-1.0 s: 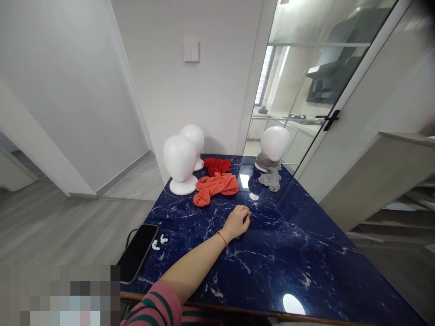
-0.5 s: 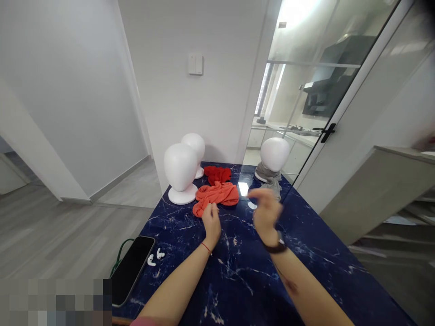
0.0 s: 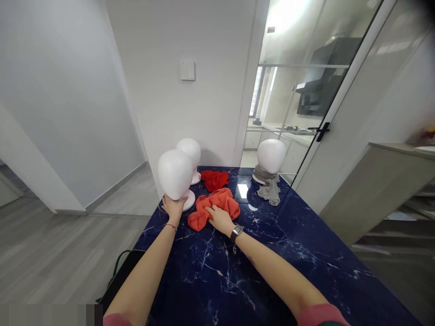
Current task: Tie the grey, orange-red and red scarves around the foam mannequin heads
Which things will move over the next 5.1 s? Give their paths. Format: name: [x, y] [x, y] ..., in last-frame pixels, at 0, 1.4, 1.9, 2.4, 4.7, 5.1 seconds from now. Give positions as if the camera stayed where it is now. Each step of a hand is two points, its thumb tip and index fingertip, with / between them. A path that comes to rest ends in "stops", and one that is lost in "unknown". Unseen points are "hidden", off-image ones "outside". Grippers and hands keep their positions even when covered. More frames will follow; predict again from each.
white foam mannequin head: [176, 177] [221, 194] stops
orange-red scarf: [214, 206] [275, 215] [269, 246] [257, 303] [260, 204] [241, 229]
left hand: [186, 198]/[170, 192] [226, 219]/[210, 204] [251, 279]/[236, 246] unknown
right hand: [210, 217]/[204, 207] [283, 215]/[280, 209] unknown

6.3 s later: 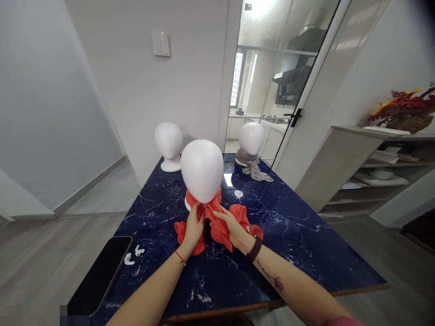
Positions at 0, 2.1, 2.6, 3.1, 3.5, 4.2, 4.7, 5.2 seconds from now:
orange-red scarf: [216, 222] [190, 192] [189, 199] [199, 215] [202, 214] [199, 215] [202, 216] [200, 218]
left hand: [205, 214]/[204, 202] [199, 205]/[200, 200] [198, 202]/[196, 196] [189, 203]/[196, 199] [192, 205]/[196, 200] [193, 219]/[184, 202] [200, 215]/[199, 224] [194, 226]/[194, 224]
right hand: [213, 213]/[210, 204] [178, 141]/[174, 141] [192, 140]/[195, 145] [217, 160]/[219, 165] [224, 199]/[223, 201] [204, 211]/[208, 220] [204, 210]/[204, 218] [208, 220]/[209, 221]

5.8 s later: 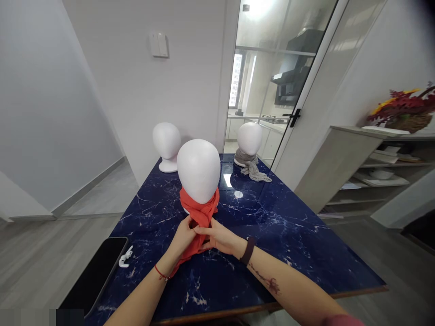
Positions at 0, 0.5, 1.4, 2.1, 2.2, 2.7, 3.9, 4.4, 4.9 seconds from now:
orange-red scarf: [199, 215] [204, 228] [201, 222] [199, 221] [198, 221] [200, 221] [200, 216] [198, 212] [200, 211]
left hand: [204, 225]/[204, 215] [199, 222]/[195, 210] [198, 216]/[202, 218] [200, 216]/[202, 218] [201, 218]/[203, 218] [202, 219]/[204, 221] [206, 221]/[205, 217] [196, 218]/[193, 220] [195, 218]/[189, 221]
right hand: [198, 228]/[195, 217] [217, 235]/[209, 230] [207, 244]/[207, 245] [206, 227]/[203, 220] [207, 220]/[205, 218] [211, 205]/[208, 208] [216, 208]/[217, 210] [230, 192]/[230, 198] [243, 187]/[238, 194]

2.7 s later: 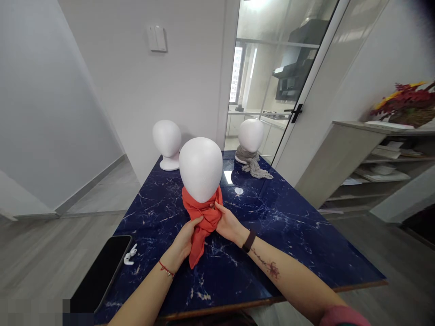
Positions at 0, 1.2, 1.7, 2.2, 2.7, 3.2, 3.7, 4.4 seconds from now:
orange-red scarf: [203, 218] [202, 214] [201, 210] [202, 209] [201, 210] [202, 214] [203, 220] [203, 219]
left hand: [205, 217]/[207, 219] [209, 219]/[208, 215] [199, 216]/[196, 218] [197, 216]/[192, 219] [199, 215]/[199, 223] [203, 221]/[201, 228] [184, 208]/[186, 209] [184, 213]/[180, 201]
right hand: [214, 203]/[211, 206] [218, 206]/[220, 208] [232, 189]/[232, 195] [245, 185]/[240, 191] [197, 229]/[196, 234] [193, 279]/[190, 256] [221, 205]/[219, 208] [221, 203]/[220, 206]

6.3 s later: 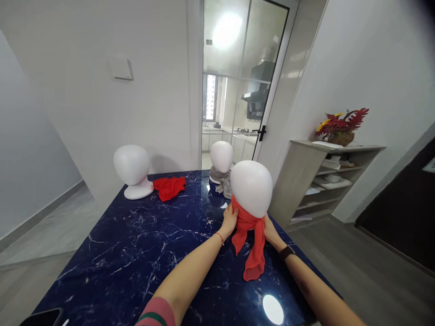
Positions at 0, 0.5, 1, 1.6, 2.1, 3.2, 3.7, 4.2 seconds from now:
orange-red scarf: [250, 230] [248, 223] [248, 219] stops
white foam mannequin head: [133, 169] [133, 169] [133, 169] [133, 169] [133, 169] hidden [135, 170] [166, 191]
red scarf: [169, 187] [169, 187] [169, 187] [169, 187] [169, 187] [174, 191] [174, 193] [205, 214]
right hand: [252, 221]/[256, 205] [252, 214]/[254, 202] [251, 218]/[257, 205] [226, 261]/[227, 249] [169, 207]/[167, 193] [173, 200]/[175, 195] [173, 202]/[176, 200] [202, 229]/[205, 222]

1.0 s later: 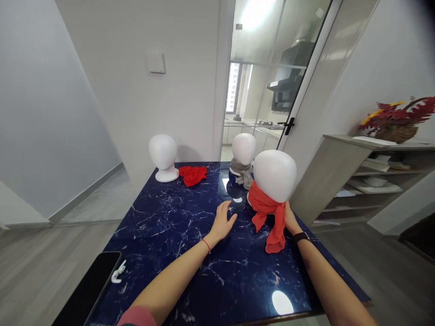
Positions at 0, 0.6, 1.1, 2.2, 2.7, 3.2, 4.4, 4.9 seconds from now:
white foam mannequin head: [164, 157] [164, 157] [164, 157] hidden [166, 155] [194, 175] [190, 187] [192, 189]
red scarf: [192, 175] [192, 175] [192, 175] [197, 178] [197, 179] [226, 200] [224, 205] [231, 216]
left hand: [235, 214]/[233, 201] [183, 193]/[186, 188] [163, 194]/[165, 193] unknown
right hand: [272, 209]/[279, 198] [246, 241]/[247, 231] [193, 190]/[192, 178] [196, 185]/[197, 181] [196, 187]/[199, 186] [223, 213]/[226, 207] [231, 213]/[225, 210] [235, 208]/[232, 205]

